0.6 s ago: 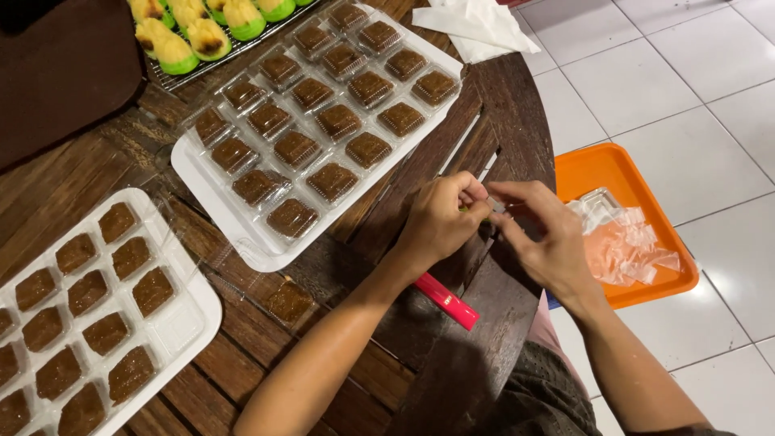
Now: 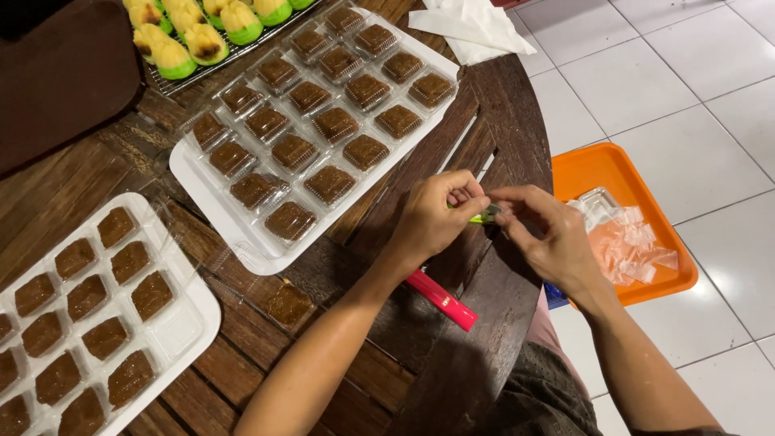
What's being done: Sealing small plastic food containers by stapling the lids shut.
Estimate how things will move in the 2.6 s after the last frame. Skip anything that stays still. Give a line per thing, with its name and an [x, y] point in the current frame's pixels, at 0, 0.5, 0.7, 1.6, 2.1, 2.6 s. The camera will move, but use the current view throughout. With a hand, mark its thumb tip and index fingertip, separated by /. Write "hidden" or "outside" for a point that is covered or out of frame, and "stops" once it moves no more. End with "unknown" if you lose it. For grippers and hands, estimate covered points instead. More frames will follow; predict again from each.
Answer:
small green staple box: [482, 216] [479, 213] [476, 212] [514, 199] [590, 259] [572, 284]
strip of metal staples: hidden hidden hidden [478, 199] [468, 234] [421, 253]
left hand: [488, 205]/[485, 204] [475, 197]/[472, 199] [469, 198]/[466, 201] [470, 199]/[466, 199] [456, 228]/[455, 233] [414, 252]/[414, 258]
right hand: [494, 217]/[491, 193] [512, 204]/[499, 192] [510, 208]/[496, 198] [525, 216]/[532, 188] [590, 258]/[601, 273] [601, 219]/[603, 199]

